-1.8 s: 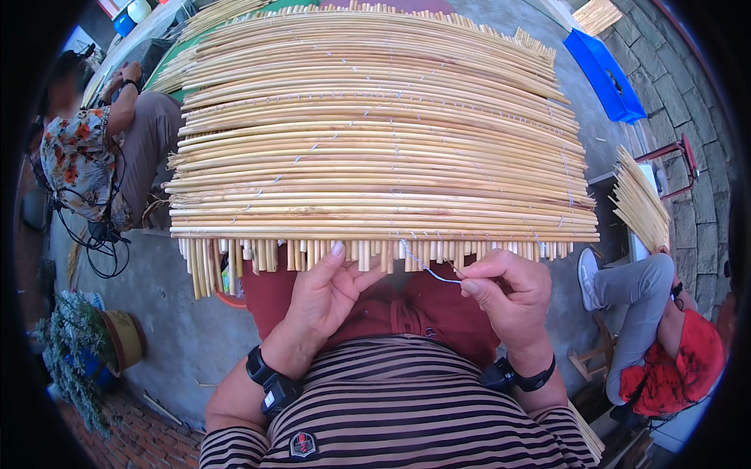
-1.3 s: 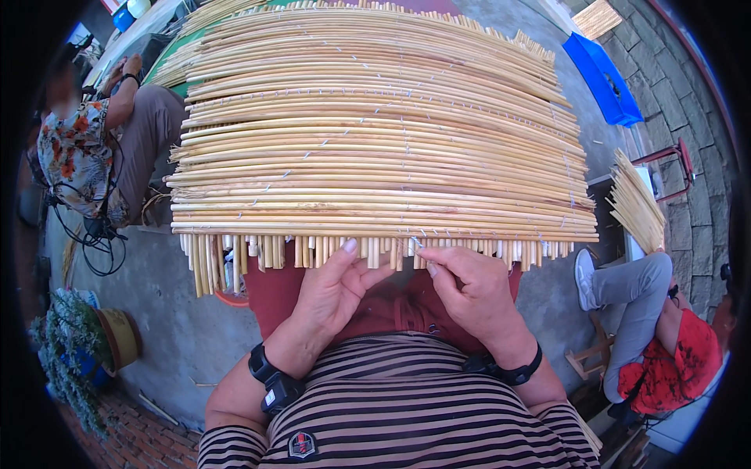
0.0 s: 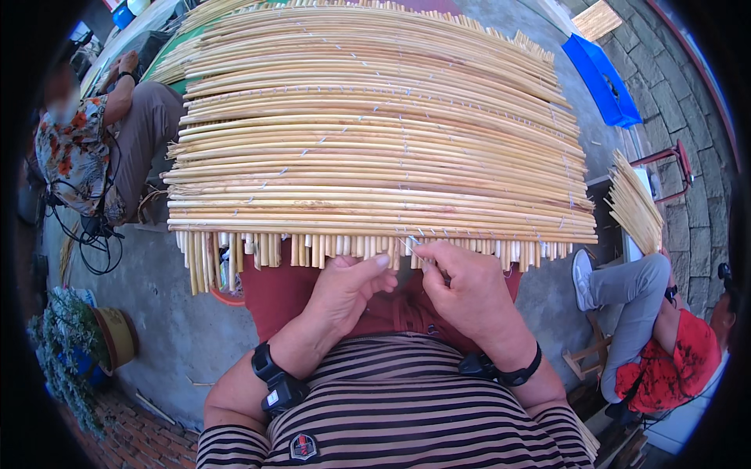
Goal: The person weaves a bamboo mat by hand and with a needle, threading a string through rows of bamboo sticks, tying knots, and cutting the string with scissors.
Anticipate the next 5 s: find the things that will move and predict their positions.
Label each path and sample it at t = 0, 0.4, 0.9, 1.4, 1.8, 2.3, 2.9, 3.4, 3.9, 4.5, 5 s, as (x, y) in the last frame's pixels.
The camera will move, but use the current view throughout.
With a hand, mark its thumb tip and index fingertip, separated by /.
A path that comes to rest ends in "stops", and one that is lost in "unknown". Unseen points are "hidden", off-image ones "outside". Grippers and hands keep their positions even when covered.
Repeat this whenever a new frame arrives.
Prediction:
bamboo stick mat: (381, 129) (380, 128) (386, 128) (386, 127) (393, 129) (393, 129) (392, 135) (389, 136) (381, 133) (390, 134) (435, 139)
long metal needle: (417, 246) (414, 245) (415, 243) (417, 238) (425, 250) (432, 257) (420, 259) (419, 260) (419, 260) (436, 244) (631, 314)
white string: (412, 242) (411, 240) (411, 240) (413, 237) (430, 264) (429, 266) (412, 254) (410, 252) (413, 253) (433, 263) (528, 275)
left hand: (383, 257)/(390, 255) (384, 256)/(392, 255) (387, 251)/(391, 245) (387, 251)/(392, 247) (381, 344)/(387, 324) (400, 334)/(406, 320) (382, 271)/(386, 267) (389, 271)/(392, 268) (393, 281)/(397, 272) (369, 289)/(398, 260) (391, 314)/(433, 260)
right hand: (429, 269)/(419, 250) (427, 267)/(418, 250) (434, 262)/(421, 250) (434, 253)/(430, 249) (447, 267)/(442, 256) (450, 266)/(446, 256) (436, 267)/(434, 258) (440, 267)/(440, 266) (436, 274)/(437, 272) (461, 269)/(450, 248) (614, 328)/(605, 308)

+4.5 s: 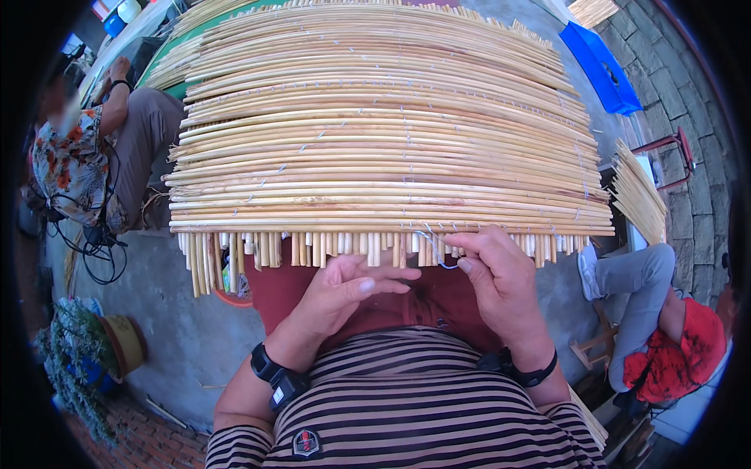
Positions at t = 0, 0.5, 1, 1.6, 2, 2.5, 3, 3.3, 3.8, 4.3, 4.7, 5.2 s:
bamboo stick mat: (387, 127) (432, 129) (418, 116) (380, 117) (375, 110) (374, 111) (427, 109) (425, 112) (394, 114) (429, 122) (454, 127) (451, 38)
long metal needle: (439, 237) (640, 301) (645, 374) (579, 258) (587, 212) (571, 202) (364, 363) (343, 394) (444, 346) (541, 309) (524, 359) (498, 357)
white string: (437, 256) (533, 264) (542, 285) (492, 246) (497, 231) (485, 241) (427, 259) (412, 266) (425, 280) (484, 282) (494, 293) (497, 237)
left hand: (373, 284)/(401, 254) (395, 308)/(436, 252) (400, 295)/(413, 273) (402, 291)/(415, 264) (356, 287)/(367, 255) (358, 242)/(374, 209) (362, 244)/(362, 205) (362, 244)/(356, 205) (352, 233)/(362, 200) (353, 229)/(371, 199) (360, 230)/(398, 191) (335, 151)/(364, 82)
right hand: (465, 261)/(454, 240) (623, 315)/(613, 296) (622, 375)/(620, 356) (557, 272)/(570, 264) (570, 232)/(581, 225) (553, 231)/(565, 226) (373, 355)/(381, 347) (371, 381)/(378, 372) (455, 342)/(464, 330) (546, 321)/(553, 302) (514, 360)/(524, 346) (489, 353)/(501, 342)

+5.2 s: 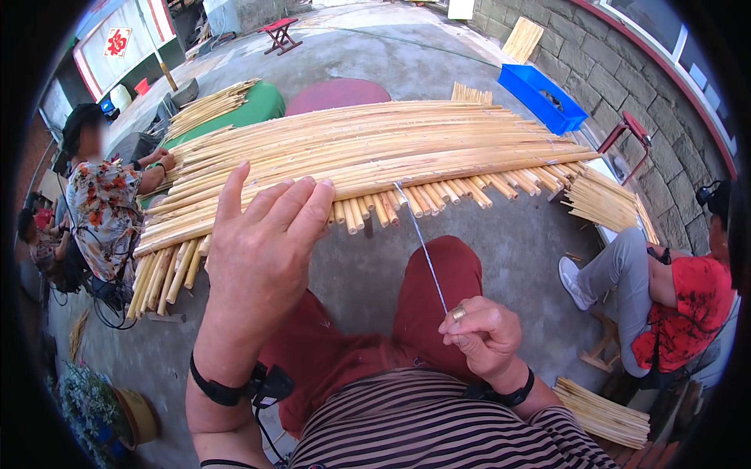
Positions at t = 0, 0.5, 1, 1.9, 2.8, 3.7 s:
bamboo stick mat: (364, 150) (367, 157) (362, 219) (358, 213) (347, 216) hidden
long metal needle: (455, 341) (460, 366) (476, 314) (425, 288) (416, 288) (408, 290)
white string: (427, 258) (427, 267) (435, 306) (420, 299) stops
left hand: (316, 223)/(324, 186) (319, 233)/(332, 197) (352, 310)/(362, 288) stops
right hand: (446, 339)/(454, 330) (446, 357)/(453, 350) (474, 300)/(477, 294) (436, 289)/(435, 289) (424, 287)/(424, 288) (426, 293)/(427, 294)

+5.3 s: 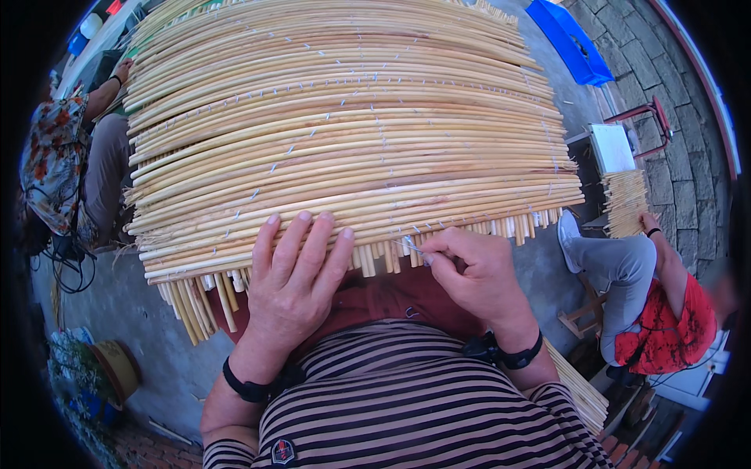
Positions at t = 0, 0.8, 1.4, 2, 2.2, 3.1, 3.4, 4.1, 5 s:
bamboo stick mat: (350, 127) (347, 126) (345, 125) (354, 123) (355, 122) (357, 118) (367, 111) (438, 105) (562, 213)
long metal needle: (418, 249) (419, 247) (419, 280) (368, 307) (359, 282) hidden hidden (408, 288) (470, 318)
white string: (411, 245) (410, 242) (423, 258) (405, 238) (403, 238) hidden hidden (439, 208) (474, 272)
right hand: (436, 254)/(435, 255) (431, 252)/(434, 253) (445, 288)/(445, 287) (383, 305)/(388, 301) (370, 278)/(367, 264) (370, 203)/(364, 168) (347, 232)/(330, 199) (423, 284)/(429, 283) (483, 348)/(478, 306)

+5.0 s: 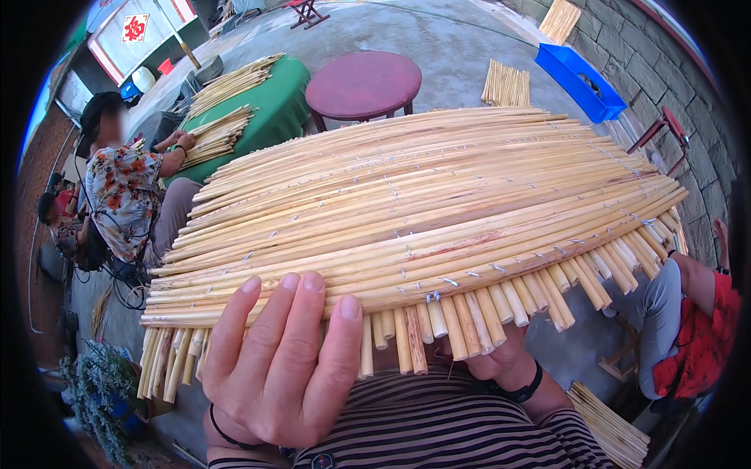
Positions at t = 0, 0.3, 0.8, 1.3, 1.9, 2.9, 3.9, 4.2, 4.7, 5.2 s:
bamboo stick mat: (399, 217) (388, 253) (388, 239) (378, 225) (380, 223) (347, 250) (334, 269) stops
long metal needle: (430, 333) (446, 340) (419, 286) (414, 189) (435, 149) (391, 211) (336, 269) (331, 271) (320, 273) (328, 278)
white string: (433, 297) (449, 293) (408, 252) (399, 206) (398, 155) (359, 221) (323, 271) (319, 272) (319, 286) (321, 289)
left hand: (338, 340)/(344, 307) (353, 283)/(359, 263) (352, 224)/(351, 221) (357, 202)/(357, 183) (364, 220)/(348, 208) (347, 262)/(356, 240) (302, 279)/(299, 272) (299, 281)/(297, 274) (301, 285)/(300, 281) (305, 287)/(303, 282)
right hand: (446, 364)/(438, 325) (444, 334)/(445, 334) (429, 283)/(432, 280) (421, 186)/(421, 187) (421, 153)/(418, 152) (369, 213)/(367, 209) (364, 268)/(365, 263) (363, 273)/(360, 265) (340, 275)/(344, 271) (346, 283)/(349, 280)

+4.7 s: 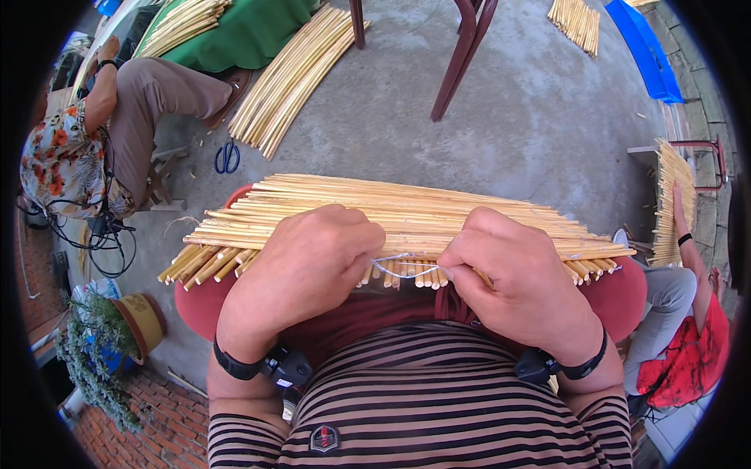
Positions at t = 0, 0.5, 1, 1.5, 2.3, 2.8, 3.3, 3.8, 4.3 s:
long metal needle: (413, 260) (416, 260) (421, 260) (481, 222) (437, 302) (441, 423) (453, 428) (466, 429) (418, 385)
white string: (405, 276) (403, 276) (407, 270) (438, 247) (414, 279) (416, 300) (410, 306) (406, 305) (407, 317)
left hand: (360, 258)/(360, 253) (367, 260)/(365, 254) (368, 253)/(375, 243) (387, 279)/(390, 273) (396, 350)/(406, 340) (401, 349)/(426, 323) (403, 346)/(413, 333) (399, 344)/(409, 336) (392, 301)/(393, 300)
right hand: (452, 271)/(462, 268) (450, 273)/(459, 274) (457, 268)/(463, 269) (494, 222)/(495, 215) (468, 294)/(471, 290) (451, 401)/(452, 396) (459, 400)/(458, 397) (470, 400)/(466, 398) (433, 368)/(436, 358)

